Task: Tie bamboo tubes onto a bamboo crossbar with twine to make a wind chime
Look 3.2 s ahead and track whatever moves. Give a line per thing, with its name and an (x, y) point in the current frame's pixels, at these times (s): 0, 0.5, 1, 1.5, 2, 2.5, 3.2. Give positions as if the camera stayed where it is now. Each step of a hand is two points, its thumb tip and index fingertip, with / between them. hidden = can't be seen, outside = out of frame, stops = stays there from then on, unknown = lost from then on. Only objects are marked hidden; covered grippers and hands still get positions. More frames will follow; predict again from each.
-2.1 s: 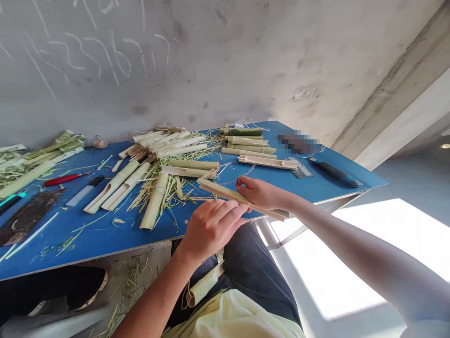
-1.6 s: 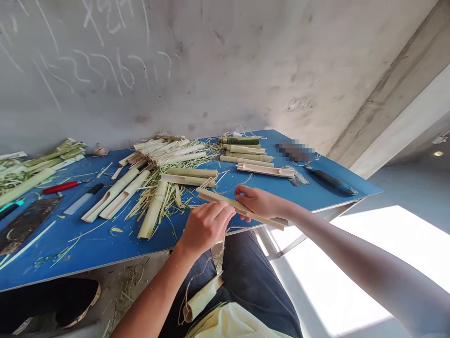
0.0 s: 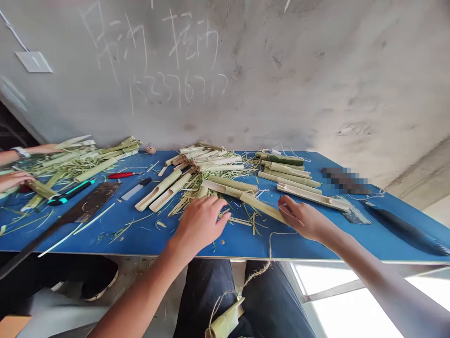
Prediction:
bamboo crossbar: (280, 216) (284, 221) (281, 225) (281, 224) (288, 228) (281, 224) (280, 229)
bamboo chime tube: (225, 322) (225, 322) (225, 322) (225, 322) (225, 322) (225, 322) (267, 274)
piece of twine: (269, 258) (270, 247) (275, 246) (281, 243) (271, 251) (267, 241) (278, 241)
left hand: (226, 211)/(225, 206) (276, 214)/(273, 213) (273, 223)/(270, 220) (267, 225)/(272, 216) (279, 223)/(281, 221) (269, 211)/(266, 214) (256, 189)/(253, 195)
right hand: (278, 208)/(280, 211) (288, 197)/(289, 203) (285, 198)/(285, 203) (299, 174)/(300, 181) (283, 193)/(286, 202) (280, 208)/(275, 208) (277, 216)/(275, 219)

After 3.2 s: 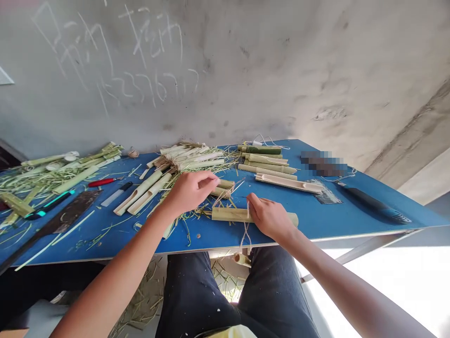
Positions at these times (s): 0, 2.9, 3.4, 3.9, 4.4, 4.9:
bamboo crossbar: (252, 217) (250, 126) (270, 140) (298, 198) (256, 215) (255, 223)
bamboo chime tube: (243, 260) (221, 322) (216, 280) (256, 312) (242, 258) (248, 278)
bamboo chime tube: hidden outside (171, 322) outside (224, 286) (235, 266)
bamboo chime tube: hidden (130, 318) (135, 326) (191, 323) (215, 274) (219, 269)
piece of twine: (247, 228) hidden (225, 238) (264, 278) (251, 235) (250, 244)
piece of twine: hidden hidden hidden (208, 256) (226, 242) (227, 243)

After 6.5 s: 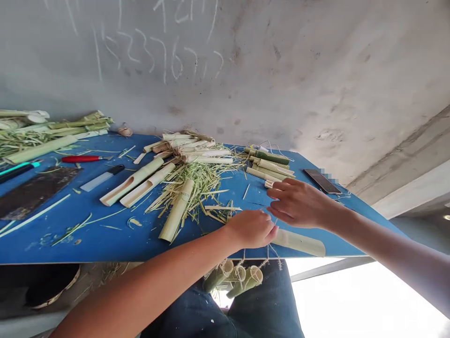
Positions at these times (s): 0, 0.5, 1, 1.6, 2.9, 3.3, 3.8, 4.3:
bamboo chime tube: (251, 280) (243, 264) (240, 281) (247, 266) (256, 269) (254, 263) (252, 268) (244, 272)
bamboo chime tube: (237, 276) (226, 271) (223, 272) (224, 270) (241, 269) (241, 267) (240, 270) (224, 272)
bamboo chime tube: (218, 276) hidden hidden hidden (226, 272) (226, 271) (223, 272) (213, 271)
dark utility knife: (363, 223) (363, 223) (363, 223) (363, 223) (279, 208) (275, 202) (283, 201) (286, 189)
piece of twine: (276, 223) (284, 210) (285, 206) (264, 198) (267, 202) (271, 206) (271, 206) (270, 200)
left hand: (274, 228)/(264, 231) (270, 225)/(263, 230) (271, 224)/(265, 229) (270, 224)/(264, 230) (270, 223)/(263, 230) (270, 222)/(262, 231) (270, 223)/(263, 231) (268, 219)/(262, 228)
right hand: (267, 207)/(281, 212) (316, 155)/(329, 166) (299, 166)/(310, 173) (321, 182)/(336, 191) (278, 210)/(275, 203) (275, 203)/(268, 195) (275, 200)/(273, 176) (272, 190)/(273, 184)

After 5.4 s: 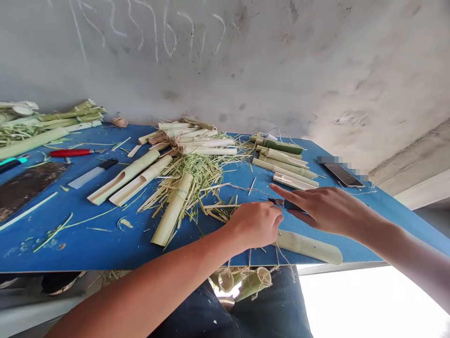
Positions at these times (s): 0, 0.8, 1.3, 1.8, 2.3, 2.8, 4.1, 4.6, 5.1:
bamboo crossbar: (284, 239) (284, 239) (285, 239) (284, 239) (287, 240) (286, 239) (280, 220) (284, 223) (284, 223)
bamboo chime tube: (254, 284) (251, 286) (255, 271) (256, 275) (259, 279) (263, 269) (264, 283) (268, 274) (268, 274)
bamboo chime tube: (238, 278) (242, 278) (241, 275) (242, 276) (242, 275) (248, 275) (242, 276) (250, 278) (250, 278)
dark utility knife: (292, 206) (292, 200) (284, 202) (288, 200) (312, 211) (316, 208) (294, 190) (345, 195) (390, 200)
piece of twine: (277, 255) (278, 255) (278, 256) (277, 254) (278, 256) (278, 255) (278, 244) stops
piece of twine: (271, 200) (266, 198) (273, 201) (277, 202) (285, 210) (281, 206) (272, 188) (254, 249) (254, 249)
left hand: (280, 218)/(276, 223) (280, 219)/(275, 223) (280, 220)/(276, 223) (280, 217)/(275, 224) (281, 215)/(281, 212) (278, 211)/(272, 225) (268, 200)/(265, 203) (270, 205)/(266, 210) (274, 196)/(269, 211)
right hand: (290, 205)/(271, 185) (290, 200)/(272, 184) (280, 201)/(258, 189) (280, 201)/(266, 194) (292, 215)/(283, 199) (301, 211)/(295, 202) (286, 193)/(287, 182) unknown

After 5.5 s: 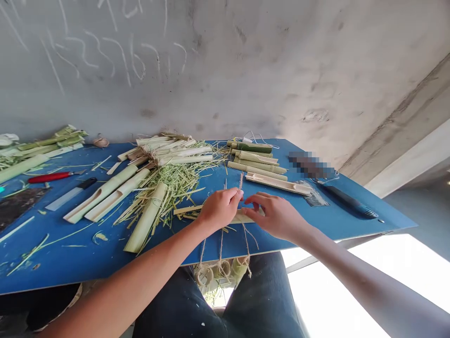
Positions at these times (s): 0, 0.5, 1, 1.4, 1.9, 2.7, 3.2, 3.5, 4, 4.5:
bamboo crossbar: (243, 216) (242, 218) (246, 221) (261, 220) (254, 219) (250, 220) (247, 219) stops
bamboo chime tube: (240, 268) (240, 264) (244, 282) (241, 267) (243, 276) (244, 272) (243, 274) (243, 269) (243, 273) (239, 264)
bamboo chime tube: (222, 270) (221, 274) (222, 282) (223, 278) (223, 281) (223, 276) (220, 273) stops
twine offcut: (241, 182) (202, 220) hidden hidden hidden hidden hidden hidden hidden hidden
left hand: (241, 193)/(240, 205) (166, 245)/(178, 257) (155, 307)/(171, 295) (260, 209)/(258, 213) (256, 207)/(253, 211) (245, 203)/(240, 212) (239, 209)/(241, 202) (238, 209)/(239, 202) (238, 206)/(239, 204) (240, 205)/(241, 205)
right hand: (247, 208)/(249, 209) (238, 207)/(245, 213) (240, 203)/(246, 212) (259, 191)/(255, 202) (263, 189)/(255, 200) (247, 202)/(257, 213) (242, 204)/(250, 211) (242, 204)/(243, 210) (243, 206)/(242, 210) (243, 209)/(242, 215)

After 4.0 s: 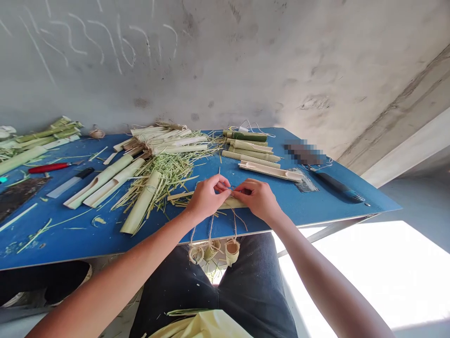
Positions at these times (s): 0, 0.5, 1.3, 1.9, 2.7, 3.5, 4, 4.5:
left hand: (228, 191)/(228, 188) (229, 190)/(230, 189) (229, 189)/(231, 192) (228, 193)/(230, 197) (226, 187)/(225, 195) (225, 186)/(222, 194) (221, 180)/(220, 190) (221, 178)/(219, 189)
right hand: (232, 190)/(232, 194) (232, 193)/(231, 199) (234, 192)/(233, 199) (234, 191)/(233, 198) (231, 197)/(226, 187) (234, 196)/(232, 199) (235, 197)/(237, 200) (234, 195)/(236, 198)

